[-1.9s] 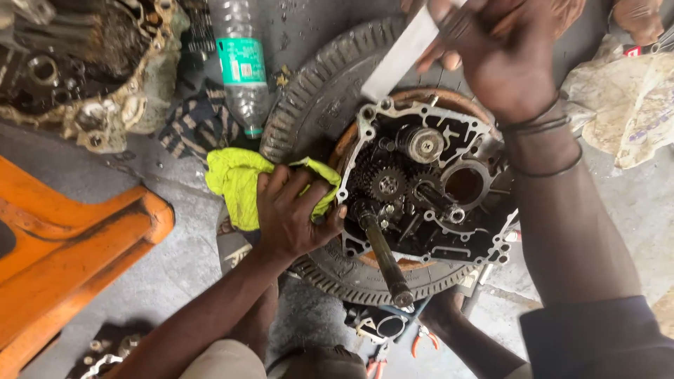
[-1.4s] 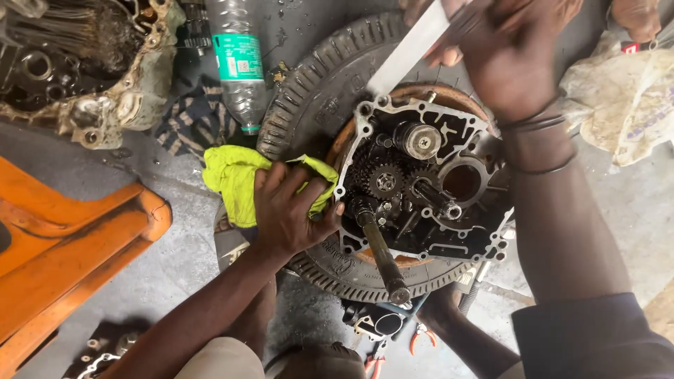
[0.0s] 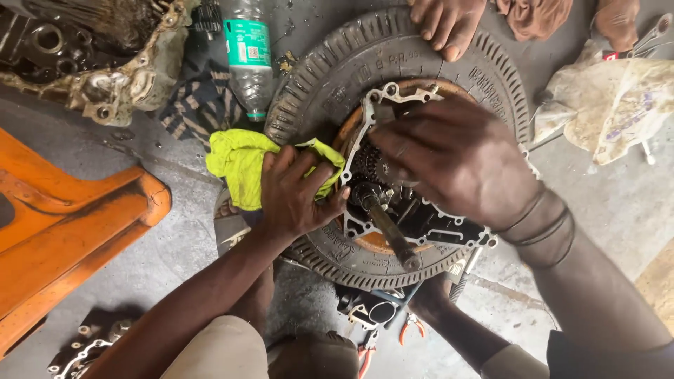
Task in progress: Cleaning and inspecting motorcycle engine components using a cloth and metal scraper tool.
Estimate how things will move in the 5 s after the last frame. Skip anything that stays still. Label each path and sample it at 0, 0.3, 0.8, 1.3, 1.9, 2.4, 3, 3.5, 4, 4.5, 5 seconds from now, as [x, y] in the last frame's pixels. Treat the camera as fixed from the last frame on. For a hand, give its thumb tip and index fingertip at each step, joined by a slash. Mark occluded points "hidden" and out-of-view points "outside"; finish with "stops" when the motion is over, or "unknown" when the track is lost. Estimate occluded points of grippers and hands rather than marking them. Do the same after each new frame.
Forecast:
flat metal scraper blade: hidden hidden [491, 73] [479, 86] [472, 93] [455, 76] [438, 53] [399, 62] [403, 56] [394, 62] [384, 50]
right hand: [385, 165]/[378, 132] [412, 100]/[408, 88] [493, 69]/[482, 80] [482, 83]/[481, 79] [490, 82]/[481, 77] [473, 64]/[469, 71] [435, 51]/[435, 55] [397, 69]/[410, 61] [404, 41]/[407, 19] [399, 52]/[403, 39] [387, 47]/[389, 21]

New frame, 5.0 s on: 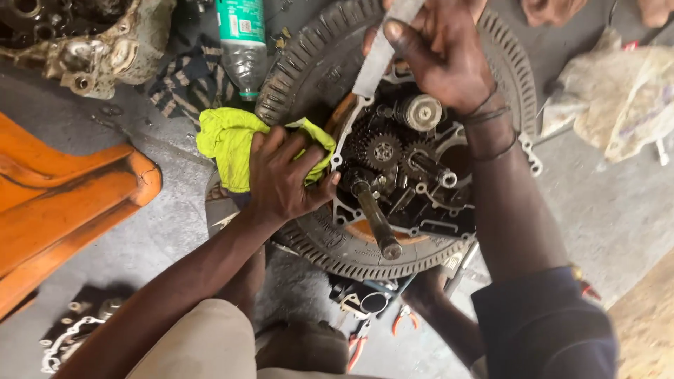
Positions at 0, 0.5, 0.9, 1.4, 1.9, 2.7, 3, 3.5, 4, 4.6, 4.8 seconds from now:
flat metal scraper blade: [391, 32] [360, 17] [372, 12] [372, 8] [359, 24] [357, 21] [357, 10] outside [423, 18] [412, 34] [418, 25]
right hand: [393, 28]/outside [351, 27]/[347, 2] [367, 17]/[363, 39] [360, 23]/[356, 42] [359, 35]/[354, 28] [348, 29]/[344, 18] [346, 35]/[341, 8] [349, 29]/outside [400, 33]/[410, 9] [399, 41]/[408, 24] [396, 40]/[405, 19]

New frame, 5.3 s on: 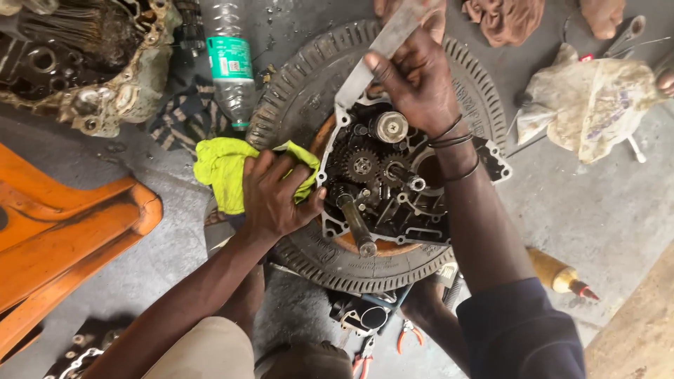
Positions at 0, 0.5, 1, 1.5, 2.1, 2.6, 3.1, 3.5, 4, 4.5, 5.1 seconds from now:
flat metal scraper blade: [383, 48] [374, 40] [368, 40] [372, 42] [369, 37] [365, 43] [373, 40] [366, 44] [375, 36] [372, 39] [370, 55]
right hand: [370, 59]/[377, 34] [363, 50]/[373, 16] [357, 50]/[360, 26] [357, 53]/[361, 28] [358, 59]/[365, 47] [355, 59]/[358, 34] [356, 60]/[362, 45] [358, 60]/[363, 46] [357, 56]/[362, 41] [354, 56]/[355, 44] [359, 65]/[364, 54]

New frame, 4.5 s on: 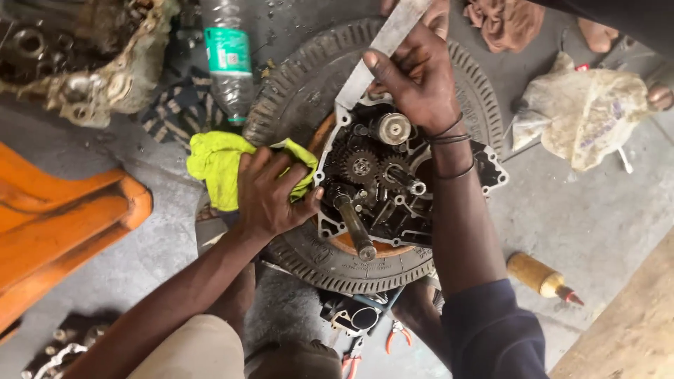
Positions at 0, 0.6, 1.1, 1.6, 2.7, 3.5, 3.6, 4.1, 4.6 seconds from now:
flat metal scraper blade: [384, 46] [382, 62] [395, 59] [398, 52] [398, 47] [392, 51] [406, 45] [402, 49] [390, 45]
right hand: [366, 62]/[367, 50] [370, 71]/[375, 61] [381, 59]/[387, 51] [381, 58]/[387, 48] [384, 56]/[393, 46] [383, 60]/[388, 52] [383, 58]/[389, 50] [377, 68]/[385, 58] [375, 57]/[381, 30]

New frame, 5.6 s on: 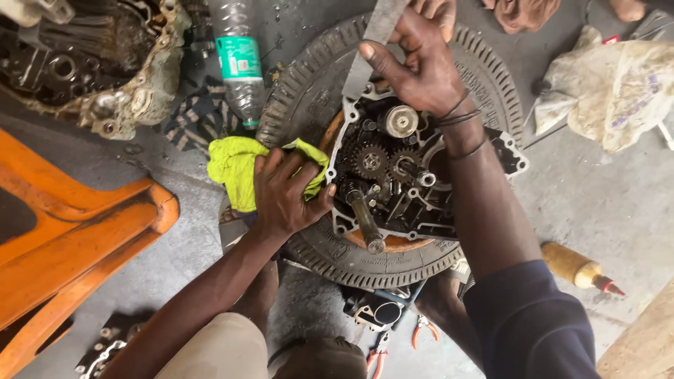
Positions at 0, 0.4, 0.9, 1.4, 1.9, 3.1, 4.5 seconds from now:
flat metal scraper blade: [379, 34] [376, 44] [367, 53] [379, 44] [377, 45] [372, 52] [373, 57]
right hand: [370, 48]/[374, 34] [367, 53]/[372, 45] [360, 66]/[361, 58] [366, 54]/[370, 44] [366, 54]/[372, 49] [363, 63]/[370, 50] [366, 66]/[368, 56]

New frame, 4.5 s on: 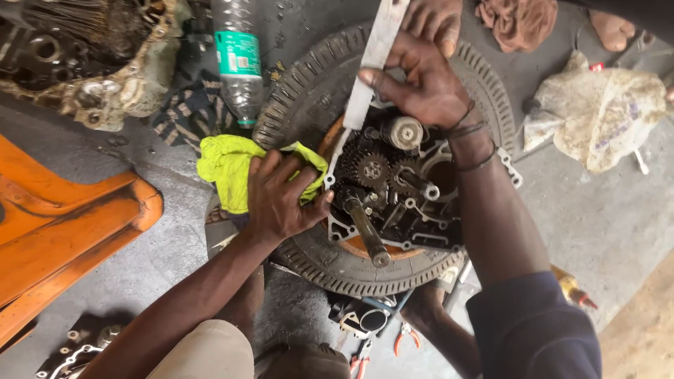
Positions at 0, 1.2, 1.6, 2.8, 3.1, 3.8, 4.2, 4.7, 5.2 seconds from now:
flat metal scraper blade: [377, 58] [388, 33] [378, 39] [476, 158] [497, 183] [456, 265] [446, 257] [429, 251] [443, 259]
left hand: [332, 191]/[315, 174] [326, 189]/[306, 179] [326, 191]/[307, 175] [319, 192]/[291, 185] [312, 188]/[283, 180] [297, 195]/[270, 181] [298, 199]/[273, 181] [300, 199]/[273, 181] [303, 191]/[277, 181]
right hand: [370, 66]/[372, 56] [372, 53]/[385, 47] [362, 55]/[376, 55] unknown

